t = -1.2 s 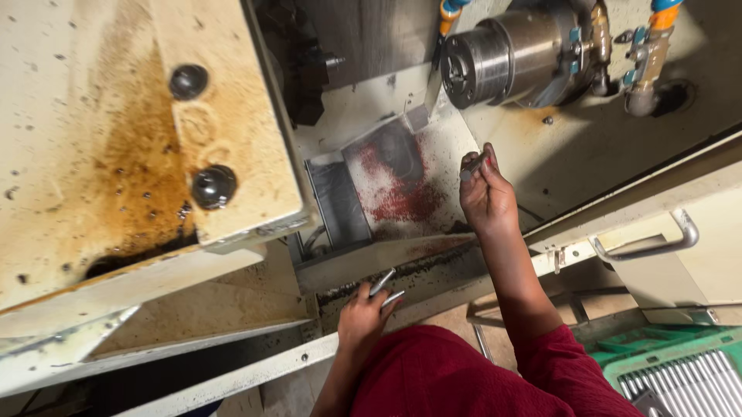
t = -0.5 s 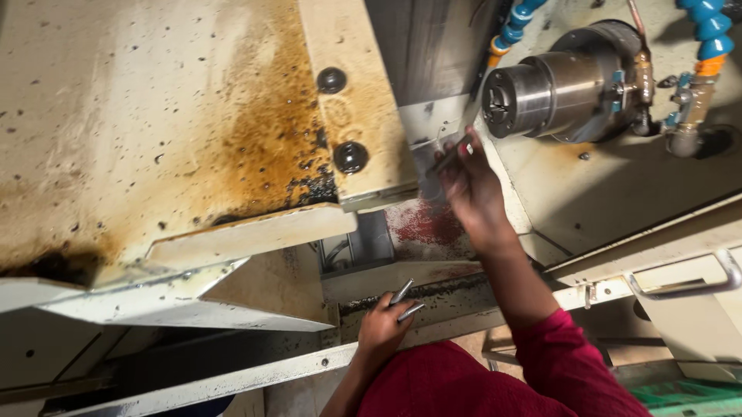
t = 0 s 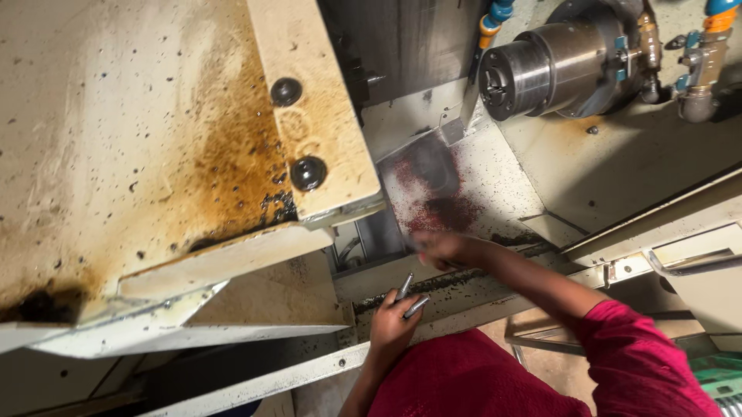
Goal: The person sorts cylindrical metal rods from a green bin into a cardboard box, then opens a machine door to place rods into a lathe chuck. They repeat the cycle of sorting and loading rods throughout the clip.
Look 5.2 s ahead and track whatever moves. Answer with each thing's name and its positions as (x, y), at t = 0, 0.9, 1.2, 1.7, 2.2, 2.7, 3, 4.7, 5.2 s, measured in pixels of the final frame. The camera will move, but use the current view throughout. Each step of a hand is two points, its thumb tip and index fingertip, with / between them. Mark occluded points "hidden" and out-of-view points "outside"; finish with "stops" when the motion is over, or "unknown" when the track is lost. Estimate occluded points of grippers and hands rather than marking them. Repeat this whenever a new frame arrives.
long steel rod: (427, 246) (467, 113) (431, 146) (436, 128) (442, 124) (486, 99) (482, 102) hidden hidden
pair of shiny machined rods: (408, 298) (410, 301) (405, 303) (407, 301) (410, 301) (427, 318) (424, 315) outside outside
left hand: (420, 308)/(421, 296) (424, 313)/(423, 303) (419, 313)/(418, 303) (418, 310)/(416, 301) (423, 312)/(420, 301) (433, 319)/(431, 307) (429, 316)/(428, 307) outside outside
right hand: (424, 257)/(408, 240) (497, 103)/(509, 88) (433, 128)/(431, 95) (451, 138)/(425, 138) (451, 129)/(423, 123) (489, 126)/(462, 101) (487, 125)/(462, 102) unknown

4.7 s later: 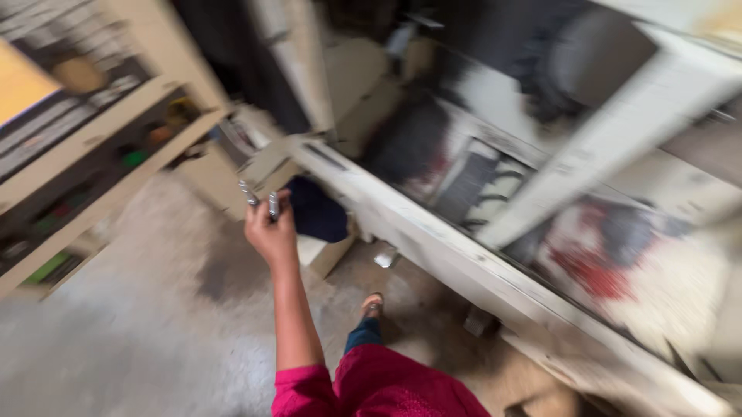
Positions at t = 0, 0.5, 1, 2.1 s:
pair of shiny machined rods: (262, 200) (138, 177) (197, 112) (360, 109)
cream sliding machine door with windows: (296, 58) (296, 58) (296, 58) (322, 67)
left hand: (286, 197)/(281, 189) (159, 168)/(145, 164) (221, 118)/(208, 98) (377, 120)/(371, 120)

